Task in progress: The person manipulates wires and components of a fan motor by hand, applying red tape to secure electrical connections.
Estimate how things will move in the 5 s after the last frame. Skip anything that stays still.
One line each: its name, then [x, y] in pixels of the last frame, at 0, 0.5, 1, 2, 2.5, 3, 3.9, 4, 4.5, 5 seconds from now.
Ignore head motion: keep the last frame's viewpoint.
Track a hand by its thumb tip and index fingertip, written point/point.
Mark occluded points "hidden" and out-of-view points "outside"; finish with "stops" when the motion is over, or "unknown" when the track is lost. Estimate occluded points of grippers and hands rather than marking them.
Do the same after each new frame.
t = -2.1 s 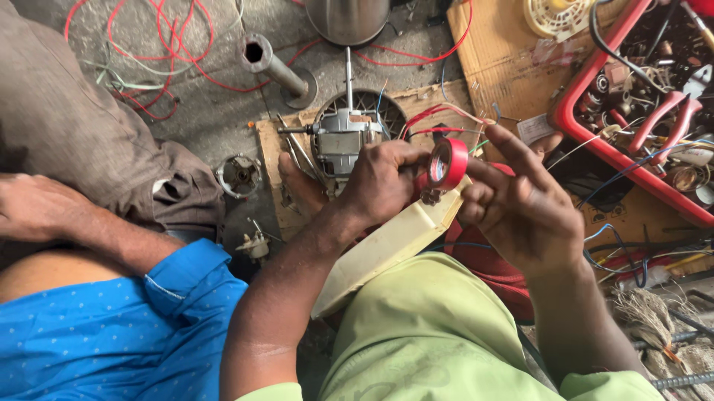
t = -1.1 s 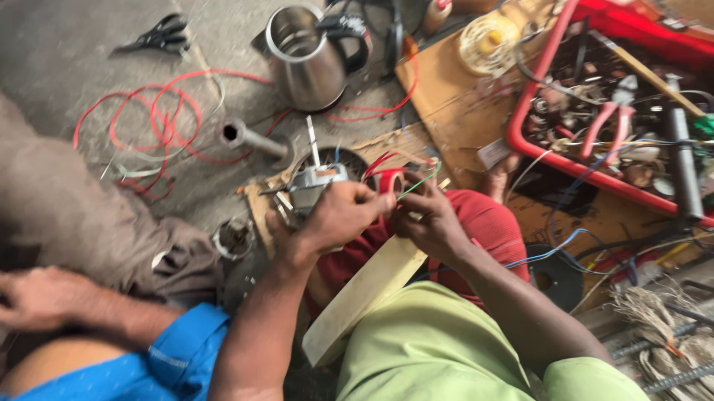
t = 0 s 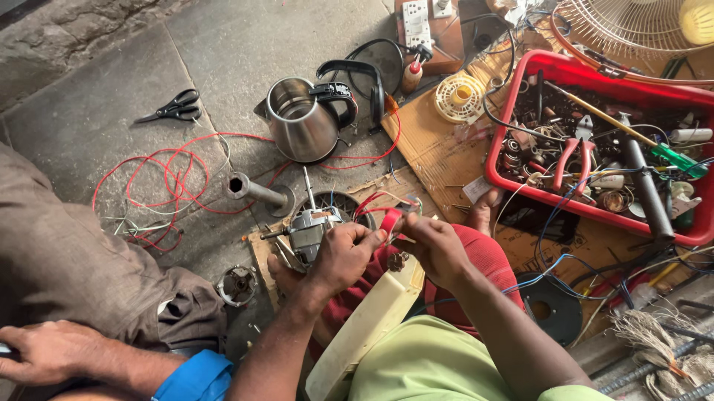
red electrical tape roll: [392, 224] [380, 242] [391, 254] [390, 250] [402, 251] [384, 245] [404, 245] [400, 239] [385, 246] [402, 263]
left hand: [382, 232]/[376, 242] [379, 227]/[371, 240] [371, 239]/[374, 234] [382, 244]/[383, 234] [374, 245]/[383, 236] [376, 229]/[369, 246] [377, 248]/[385, 241] [381, 254]/[383, 249] [380, 224]/[371, 243] [380, 242]/[385, 236]
right hand: [421, 217]/[405, 222] [376, 262]/[382, 220] [394, 245]/[383, 225] [389, 254]/[392, 215] [409, 224]/[382, 225] [386, 260]/[391, 224] [416, 223]/[389, 222] [419, 218]/[388, 224] [390, 257]/[392, 217] [402, 246]/[394, 215]

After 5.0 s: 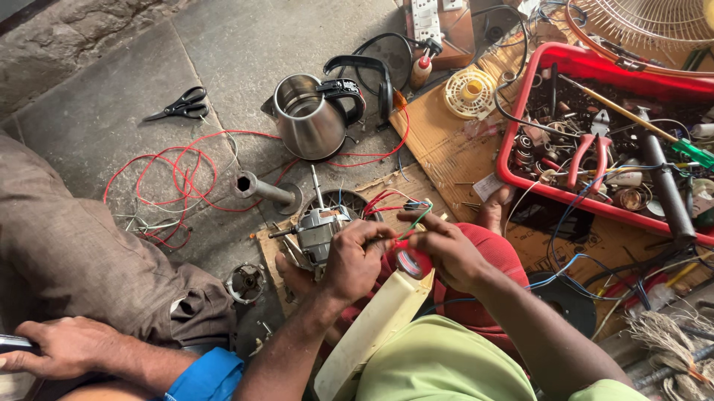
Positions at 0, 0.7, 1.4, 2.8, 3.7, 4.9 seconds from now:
red electrical tape roll: [409, 262] [396, 245] [429, 243] [399, 239] [405, 267] [395, 263]
left hand: [387, 241]/[392, 235] [388, 219]/[383, 238] [396, 250]/[399, 239] [392, 226]/[385, 243] [394, 264]/[407, 246] [387, 256]/[393, 238]
right hand: [410, 245]/[401, 213] [404, 263]/[402, 215] [438, 216]/[405, 223] [418, 250]/[411, 222] [415, 244]/[410, 238] [411, 251]/[409, 245]

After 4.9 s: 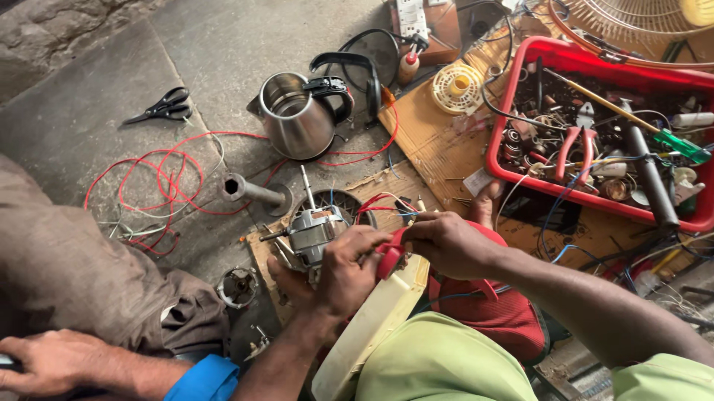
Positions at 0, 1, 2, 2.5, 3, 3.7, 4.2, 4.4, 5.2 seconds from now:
red electrical tape roll: [390, 258] [388, 243] [369, 241] [375, 224] [381, 252] [365, 237] [375, 230] [382, 263] [379, 247]
left hand: [382, 251]/[388, 233] [375, 229]/[370, 222] [368, 231]/[376, 221] [366, 214]/[348, 206] [374, 241]/[368, 225] [356, 236]/[364, 219] [385, 248]/[381, 229] [381, 244]/[384, 237] [374, 232]/[374, 234]
right hand: [406, 246]/[404, 240] [416, 241]/[404, 237] [412, 235]/[408, 233] [409, 242]/[394, 225] [406, 240]/[397, 233] [412, 240]/[403, 230] [401, 240]/[396, 236] [397, 245]/[389, 238] [382, 265]/[388, 232]

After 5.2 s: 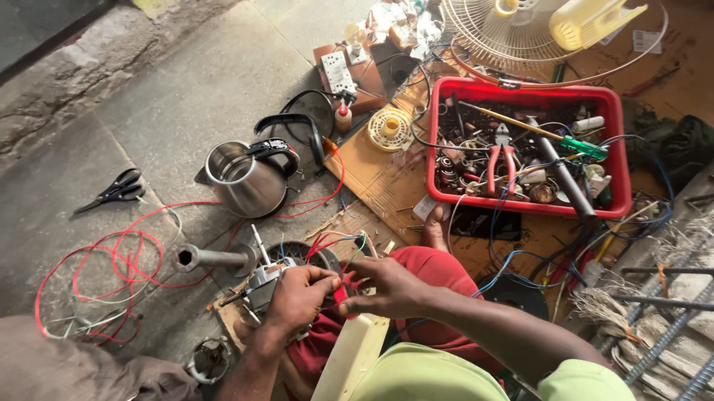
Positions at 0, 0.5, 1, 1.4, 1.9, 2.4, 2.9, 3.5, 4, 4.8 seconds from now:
red electrical tape roll: [339, 294] [336, 303] hidden hidden hidden hidden [431, 298] stops
left hand: [337, 280]/[338, 280] [335, 276]/[336, 274] [330, 271]/[329, 270] [327, 269]/[327, 269] [330, 270]/[333, 274] [345, 261]/[345, 282] [327, 258]/[331, 272] [327, 290]/[329, 262] [349, 284]/[350, 279] [344, 285]/[348, 281]
right hand: [344, 311]/[347, 278] [340, 313]/[338, 281] [335, 293]/[340, 284] [336, 287]/[336, 277] [410, 293]/[410, 278] [434, 287]/[425, 259] [353, 273]/[345, 265] [361, 274]/[358, 268] [360, 282]/[352, 273] [364, 284]/[357, 276]

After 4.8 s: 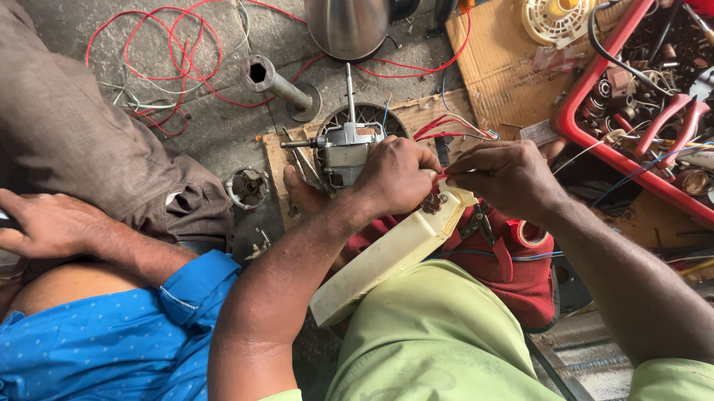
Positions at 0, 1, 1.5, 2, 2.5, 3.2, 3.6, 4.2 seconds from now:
left hand: [433, 175]/[438, 173] [412, 145]/[414, 130] [406, 125]/[404, 106] [418, 187]/[433, 182] [443, 164]/[444, 158] [448, 164]/[447, 149] [447, 169]/[446, 137] [434, 171]/[436, 146]
right hand: [456, 183]/[452, 172] [484, 169]/[481, 139] [499, 137]/[502, 121] [524, 122]/[519, 119] [505, 149]/[506, 142] [492, 173]/[488, 164] [519, 135]/[512, 130] [459, 136]/[465, 129]

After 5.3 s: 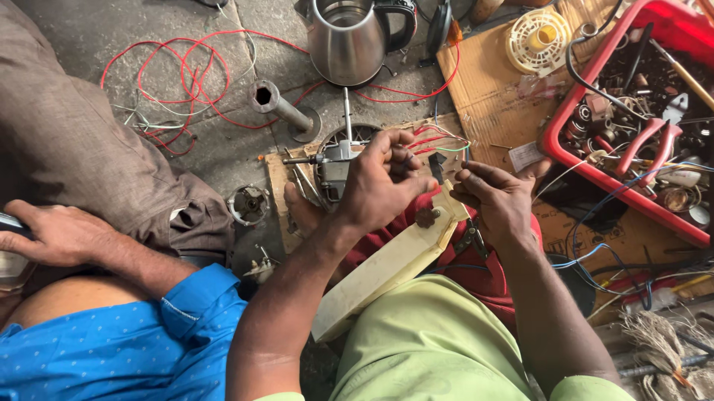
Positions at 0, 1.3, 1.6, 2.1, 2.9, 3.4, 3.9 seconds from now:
left hand: [430, 178]/[414, 146] [441, 196]/[451, 185] [444, 198]/[453, 186] [443, 192]/[451, 181] [445, 191]/[453, 187] [444, 192]/[453, 184] [445, 189]/[454, 180]
right hand: [469, 174]/[466, 165] [455, 205]/[451, 196] [455, 204]/[451, 195] [453, 205]/[449, 196] [454, 208]/[460, 195] [460, 199]/[454, 196] [464, 199]/[468, 185]

